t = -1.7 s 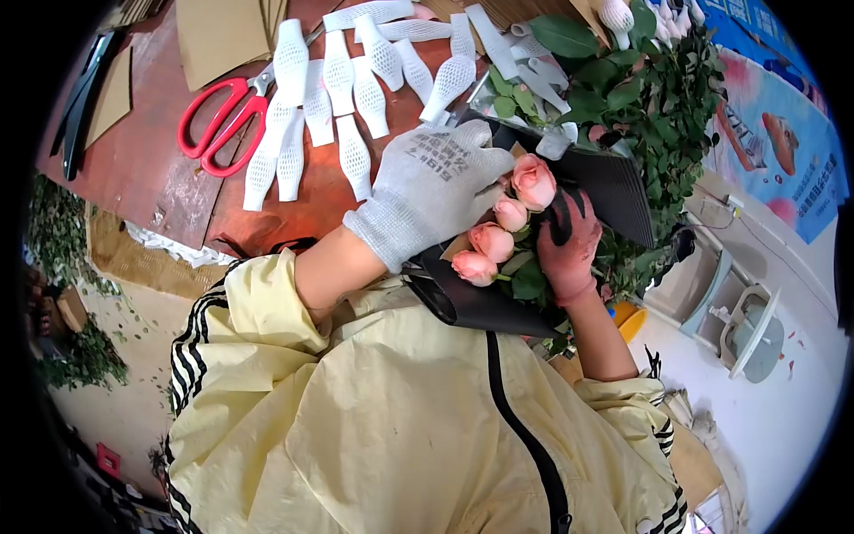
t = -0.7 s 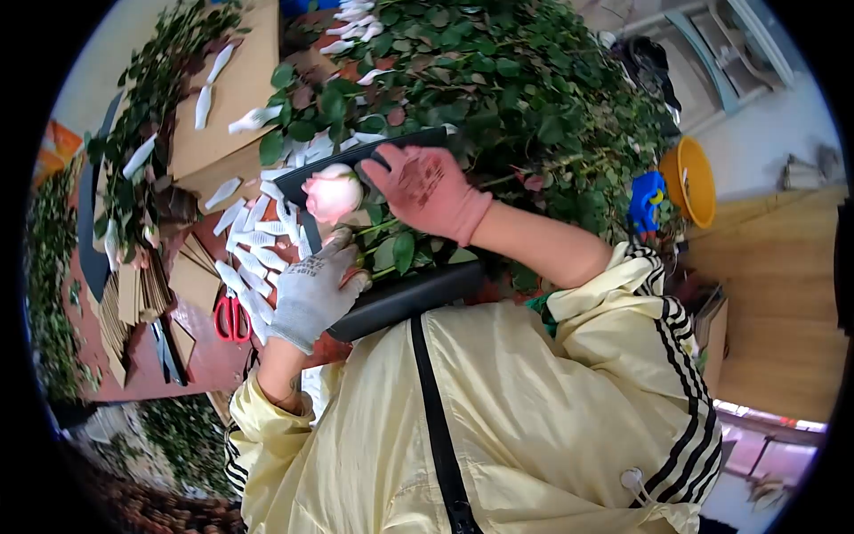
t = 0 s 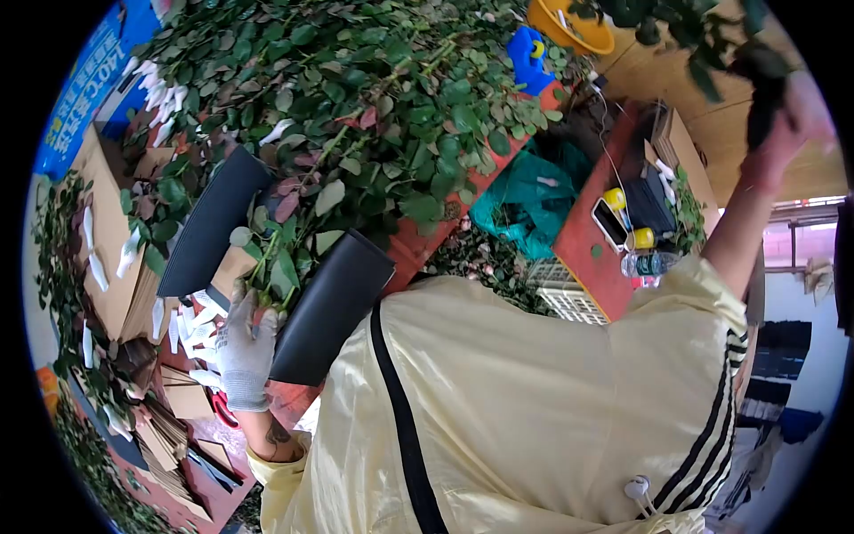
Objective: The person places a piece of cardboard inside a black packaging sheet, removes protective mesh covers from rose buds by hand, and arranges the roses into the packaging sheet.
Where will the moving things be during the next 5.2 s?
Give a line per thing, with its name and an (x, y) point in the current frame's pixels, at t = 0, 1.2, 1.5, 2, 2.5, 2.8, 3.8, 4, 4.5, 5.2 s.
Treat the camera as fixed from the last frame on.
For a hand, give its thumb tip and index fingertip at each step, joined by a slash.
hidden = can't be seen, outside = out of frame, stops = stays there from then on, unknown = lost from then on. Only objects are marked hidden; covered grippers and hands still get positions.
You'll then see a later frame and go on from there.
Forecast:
pink rose with leafy stem: (747, 53) hidden hidden (226, 132) stops
pink rose with leafy stem: (139, 230) (139, 230) (149, 221) hidden (128, 287) (132, 329) (213, 207) (229, 205) outside (233, 259)
white mesh bud cover: (129, 252) (129, 252) (131, 251) (132, 272) (146, 349) hidden hidden hidden hidden hidden
left hand: (268, 314)/(250, 293) (267, 310)/(248, 295) (262, 313)/(246, 297) (255, 310)/(244, 295) (168, 376)/(97, 374) (151, 416)/(135, 419) (174, 390)/(101, 359) (209, 314)/(107, 257) (169, 329)/(155, 304) (258, 317)/(250, 300)
right hand: (753, 94)/(761, 74) (200, 191)/(172, 183) (158, 208)/(153, 202) unknown

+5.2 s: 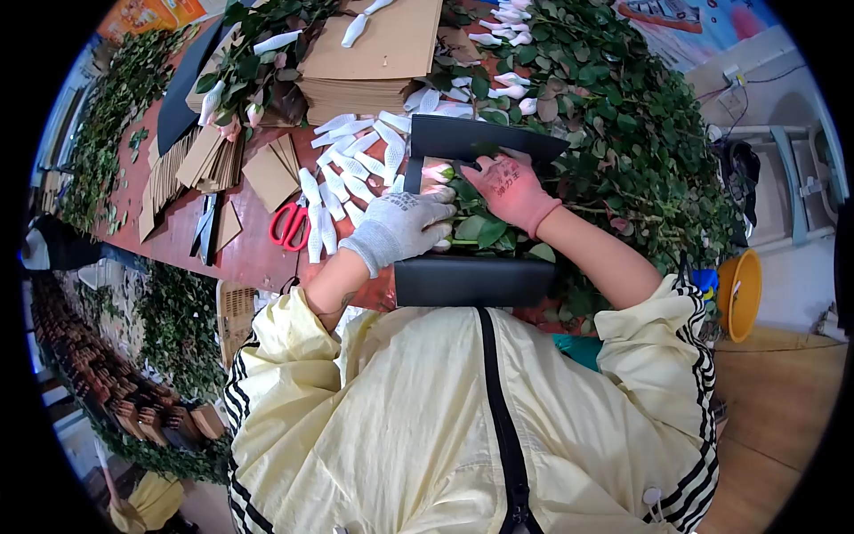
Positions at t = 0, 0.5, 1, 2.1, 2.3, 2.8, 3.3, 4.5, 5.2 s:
pink rose with leafy stem: (456, 174) (480, 184) stops
rose with mesh-covered bud: hidden hidden (523, 82) (523, 82) (524, 88) (571, 51) hidden (787, 135) hidden
left hand: (446, 229)/(447, 212) (447, 214)/(448, 187) (453, 210)/(453, 188) (452, 212)/(453, 187) (452, 213)/(453, 189) (452, 213)/(454, 188) (454, 207)/(456, 184) (454, 217)/(460, 187) (516, 150)/(524, 117)
right hand: (483, 185)/(467, 172) (513, 178)/(506, 160) (550, 82)/(547, 75) (557, 71)/(553, 66) (552, 93)/(551, 91) (593, 72)/(588, 60) unknown

